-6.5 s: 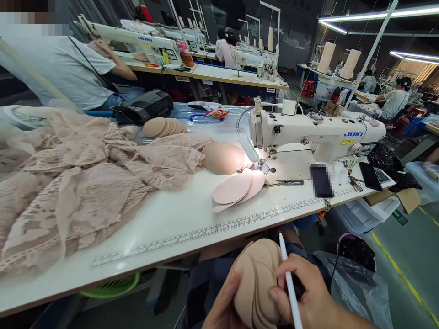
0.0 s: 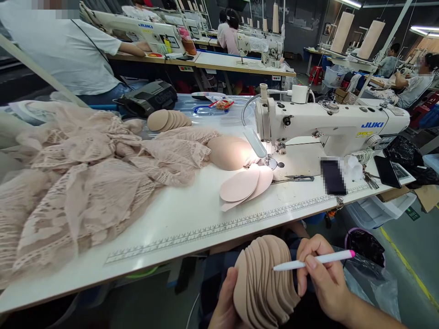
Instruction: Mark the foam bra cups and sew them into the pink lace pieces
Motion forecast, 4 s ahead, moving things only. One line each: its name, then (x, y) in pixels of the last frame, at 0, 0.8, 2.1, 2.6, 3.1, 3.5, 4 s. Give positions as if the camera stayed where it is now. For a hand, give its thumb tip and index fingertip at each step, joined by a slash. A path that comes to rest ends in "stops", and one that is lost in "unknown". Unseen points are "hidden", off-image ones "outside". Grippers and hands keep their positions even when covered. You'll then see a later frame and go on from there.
white marker pen with pink end: (314, 260) (308, 267) (301, 276) (300, 280) (304, 278) (300, 285) (299, 287)
left hand: (237, 273)/(256, 258) (240, 265)/(259, 263) (244, 264)/(276, 258) (246, 264)/(271, 261) (245, 262)/(275, 256) (247, 263)/(276, 256) (248, 265)/(272, 258)
right hand: (307, 258)/(301, 269) (299, 266)/(292, 275) (293, 280)/(286, 287) (291, 285)/(284, 292) (294, 283)/(286, 289) (290, 291)/(279, 295) (288, 293)/(279, 294)

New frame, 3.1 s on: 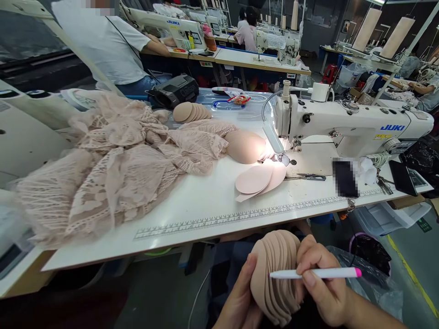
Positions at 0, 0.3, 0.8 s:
white marker pen with pink end: (316, 273) (312, 279) (310, 281)
right hand: (307, 276)/(297, 281) (302, 284)/(291, 285) (300, 285)/(291, 285)

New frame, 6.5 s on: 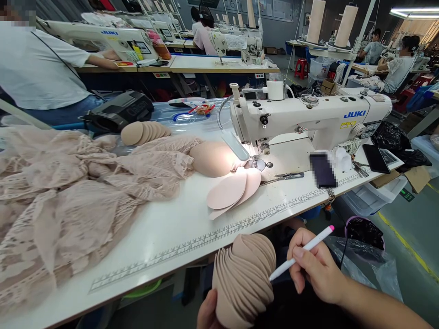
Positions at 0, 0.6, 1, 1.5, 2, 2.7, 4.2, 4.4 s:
fanned stack of beige foam cups: hidden (245, 279) (246, 279) (246, 278) (249, 276) (251, 273) stops
white marker pen with pink end: (302, 252) (301, 249) (300, 248) (298, 254) (299, 253) (296, 264) (288, 278) (289, 276)
right hand: (294, 246)/(291, 260) (294, 241)/(291, 257) (293, 239)/(291, 255) (291, 246)/(290, 261) (293, 247)/(290, 261) (289, 259)/(287, 274) (277, 280)/(275, 290) (281, 273)/(277, 286)

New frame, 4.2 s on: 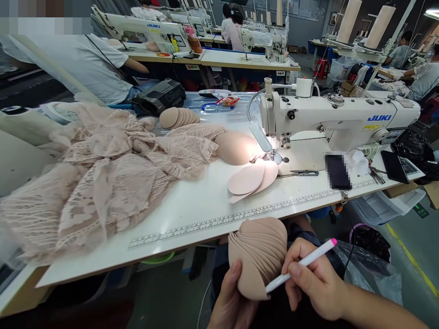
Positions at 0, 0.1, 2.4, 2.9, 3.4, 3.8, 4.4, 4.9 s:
fanned stack of beige foam cups: (257, 257) (258, 256) (226, 112) stops
white marker pen with pink end: (301, 265) (302, 264) (303, 153) (282, 155) (260, 158) (260, 158) (260, 158) (276, 165)
small stack of pale pink foam cups: (246, 179) (246, 179) (246, 179) (242, 179) (234, 181) (226, 185) (199, 204) (197, 200)
small stack of pale pink foam cups: (270, 175) (270, 175) (270, 175) (264, 176) (255, 186) (247, 189) (263, 189) (261, 188)
left hand: (240, 252)/(250, 235) (240, 252)/(250, 234) (226, 146)/(223, 143) (238, 201)/(245, 195) (227, 202)/(237, 203) (209, 206)/(221, 206) (191, 190)/(187, 176) (244, 154)/(233, 158)
right hand: (290, 265)/(285, 276) (294, 260)/(288, 273) (294, 192)/(290, 193) (283, 179)/(268, 173) (258, 196)/(252, 198) (260, 177)/(255, 181) (284, 187)/(287, 194) (290, 187)/(291, 194)

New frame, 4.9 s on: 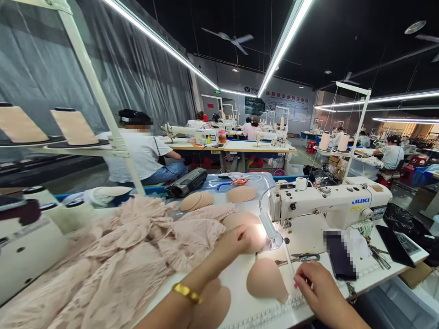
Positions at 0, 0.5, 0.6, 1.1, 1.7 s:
left hand: (254, 238)/(243, 243) (240, 248)/(238, 242) (232, 239)/(231, 230) (236, 247)/(239, 220) (238, 254)/(233, 247)
right hand: (297, 276)/(298, 288) (278, 285)/(273, 266) (277, 297)/(271, 274) (280, 287)/(274, 269) (278, 271)/(270, 261)

